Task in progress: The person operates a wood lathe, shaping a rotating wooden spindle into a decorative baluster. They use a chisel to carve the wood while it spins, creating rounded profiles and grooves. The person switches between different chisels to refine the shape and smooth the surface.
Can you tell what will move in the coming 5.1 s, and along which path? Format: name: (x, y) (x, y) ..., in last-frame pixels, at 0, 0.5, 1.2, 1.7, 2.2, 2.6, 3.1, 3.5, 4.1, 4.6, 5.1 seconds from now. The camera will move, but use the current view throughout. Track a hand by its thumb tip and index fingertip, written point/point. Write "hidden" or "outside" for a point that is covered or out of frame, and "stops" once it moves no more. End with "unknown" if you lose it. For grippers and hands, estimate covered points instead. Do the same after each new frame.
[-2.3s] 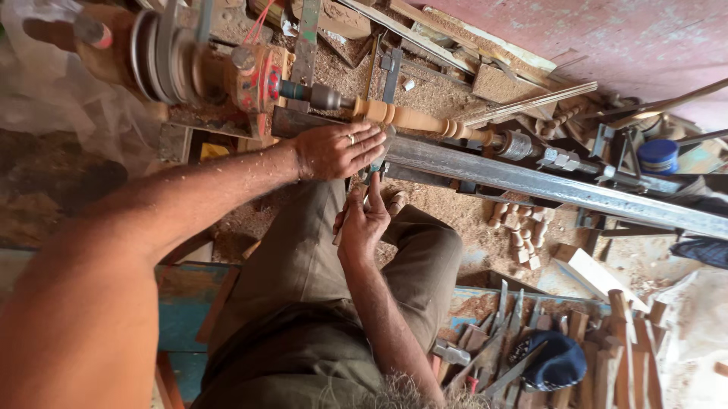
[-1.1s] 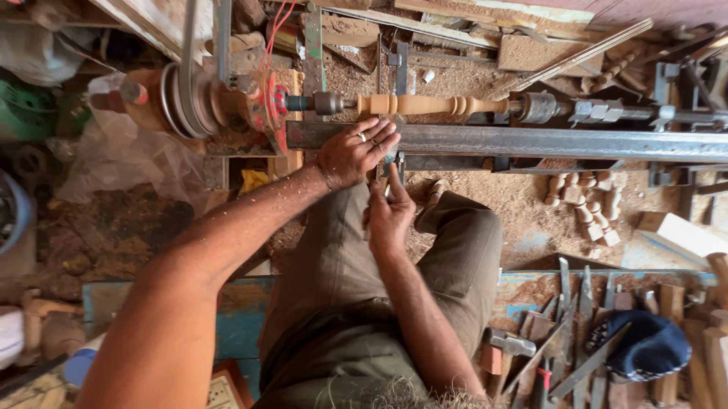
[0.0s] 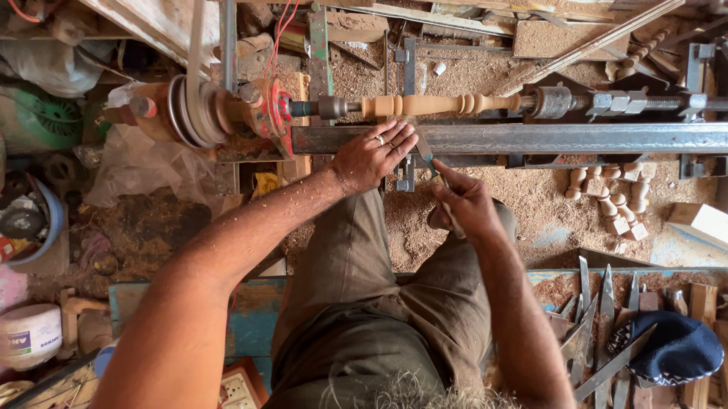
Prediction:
flat steel chisel with teal patch and wooden handle: (433, 170) (454, 165) (474, 157) (487, 168) (454, 179) (450, 173) (406, 176) (378, 177) (395, 180) (401, 189) (392, 180)
left hand: (395, 152)/(413, 132) (408, 150)/(425, 132) (414, 153)/(444, 132) (423, 162)/(455, 139) (406, 178)/(428, 160) (406, 172)/(423, 152) (397, 169)/(407, 150) (375, 162)/(393, 149) (379, 160)/(402, 148) (387, 172)/(406, 162) (391, 166)/(396, 154)
right hand: (435, 187)/(434, 162) (460, 177)/(452, 153) (482, 171)/(470, 153) (494, 178)/(483, 159) (460, 195)/(455, 172) (455, 187)/(448, 164) (401, 196)/(409, 173) (362, 191)/(381, 171) (393, 199)/(400, 176) (388, 222)/(410, 189) (380, 203)/(397, 180)

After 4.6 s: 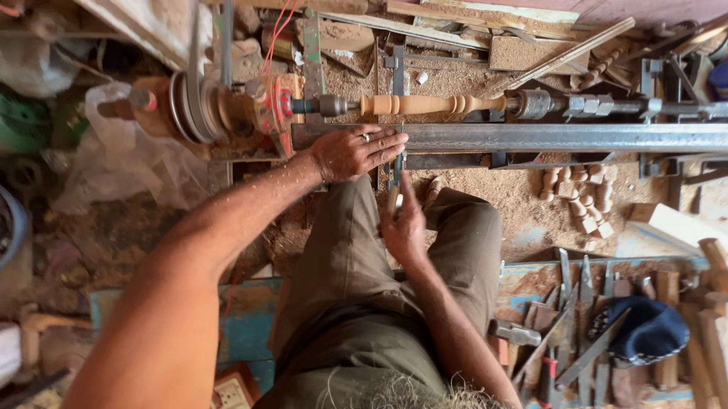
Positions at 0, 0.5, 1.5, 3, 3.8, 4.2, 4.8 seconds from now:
flat steel chisel with teal patch and wooden handle: (397, 174) (387, 166) (459, 157) (374, 192) (381, 172) (367, 173) (362, 172)
left hand: (382, 156)/(402, 145) (386, 151)/(391, 138) (403, 148)/(433, 133) (378, 171)/(399, 157) (387, 150)/(408, 135) (384, 148)/(399, 136) (384, 145)/(399, 133)
right hand: (384, 208)/(406, 173) (374, 189)/(390, 167) (456, 174)/(458, 144) (364, 202)/(388, 176) (371, 177)/(396, 156) (354, 177)/(383, 156) (351, 171)/(382, 151)

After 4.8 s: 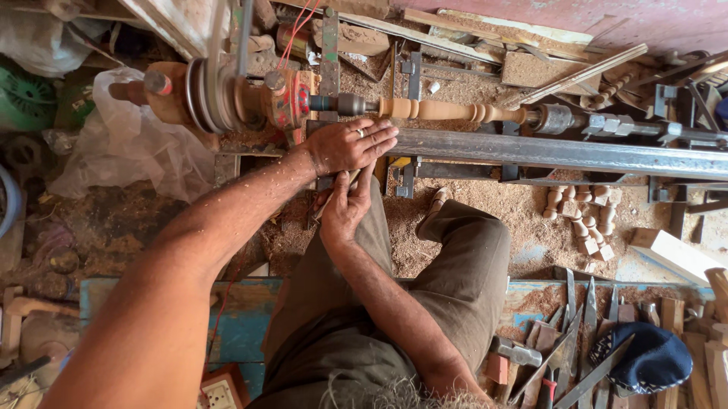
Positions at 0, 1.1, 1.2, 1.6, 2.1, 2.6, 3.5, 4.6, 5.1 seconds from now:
flat steel chisel with teal patch and wooden handle: (354, 174) (378, 179) (391, 183) (435, 181) (449, 161) (431, 171) (483, 148) (465, 145) (470, 146)
left hand: (377, 148)/(393, 137) (376, 152)/(405, 150) (379, 169)/(407, 162) (384, 165)/(431, 158) (391, 158)/(443, 140) (401, 162)/(432, 147) (445, 144)/(473, 133) (446, 137)/(462, 126) (444, 137)/(466, 127)
right hand: (342, 172)/(374, 154) (365, 187)/(392, 162) (380, 204)/(402, 175) (439, 200)/(439, 173) (455, 181)/(452, 157) (420, 194)/(434, 165) (493, 168)/(491, 141) (471, 166)/(472, 142) (474, 167)/(474, 145)

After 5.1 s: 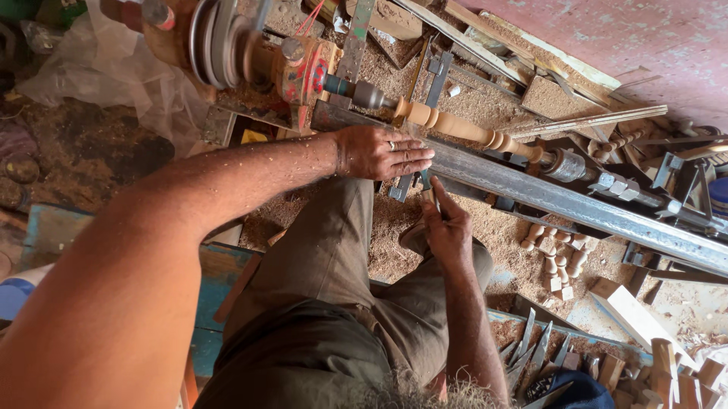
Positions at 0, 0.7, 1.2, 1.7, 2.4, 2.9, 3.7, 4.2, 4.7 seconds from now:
flat steel chisel with teal patch and wooden handle: (427, 182) (432, 183) (438, 185) (448, 192) (422, 195) (393, 189) (359, 197) (382, 205) (417, 220)
left hand: (404, 166)/(427, 162) (407, 170)/(437, 165) (409, 166)/(442, 166) (407, 170)/(444, 174) (409, 171)/(431, 164) (403, 175)/(421, 163) (369, 180)/(392, 171) (377, 188)/(408, 183) (370, 193)/(425, 188)
right hand: (426, 203)/(432, 181) (434, 206)/(439, 182) (440, 205)/(444, 183) (452, 217)/(457, 194) (415, 217)/(428, 194) (383, 208)/(403, 188) (341, 208)/(373, 193) (361, 223)/(388, 204) (413, 242)/(426, 211)

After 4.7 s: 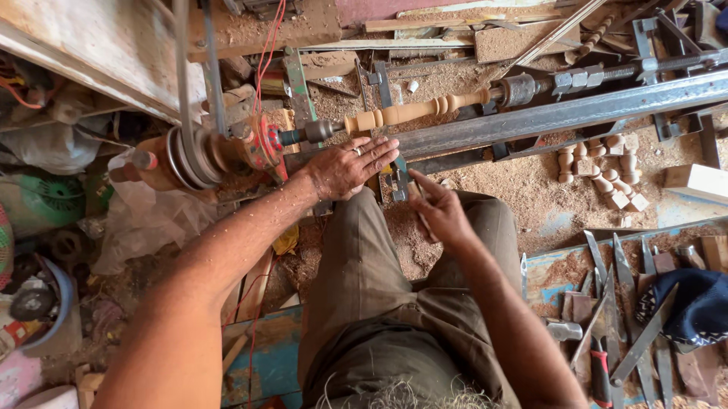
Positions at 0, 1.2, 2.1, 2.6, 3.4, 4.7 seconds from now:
flat steel chisel with teal patch and wooden handle: (406, 178) (389, 169) (390, 167) (394, 165) (419, 159) (407, 163)
left hand: (360, 179)/(395, 150) (378, 160)/(401, 139) (383, 154)/(406, 134) (384, 150)/(410, 132) (404, 140)/(436, 127) (397, 150)/(422, 133)
right hand: (411, 196)/(411, 168) (378, 190)/(395, 169) (379, 184)/(396, 163) (382, 185)/(401, 164) (410, 178)/(426, 157) (399, 180)/(414, 160)

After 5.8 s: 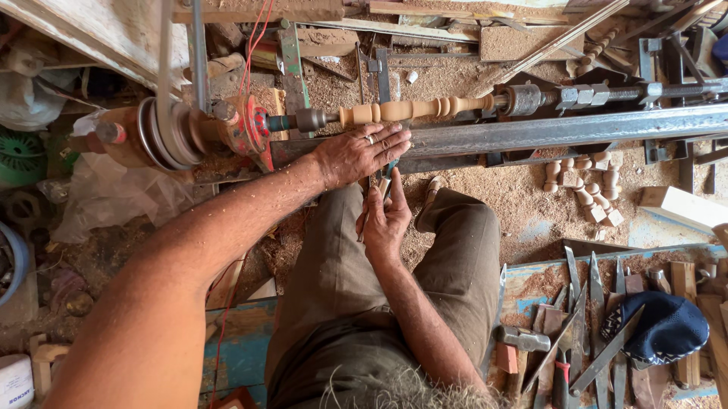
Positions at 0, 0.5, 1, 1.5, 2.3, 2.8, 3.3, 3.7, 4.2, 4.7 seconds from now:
left hand: (379, 157)/(409, 141) (380, 157)/(410, 141) (382, 155)/(412, 139) (383, 155)/(414, 137) (380, 157)/(419, 134) (377, 163)/(405, 156) (370, 160)/(402, 147) (375, 157)/(408, 142) (372, 155)/(396, 141) (371, 153)/(396, 138)
right hand: (374, 190)/(395, 169) (375, 189)/(396, 167) (375, 188)/(397, 168) (377, 188)/(398, 167) (382, 188)/(403, 166) (379, 211)/(398, 184) (368, 196)/(389, 172) (371, 188)/(396, 165) (360, 191)/(385, 169) (362, 187)/(385, 166)

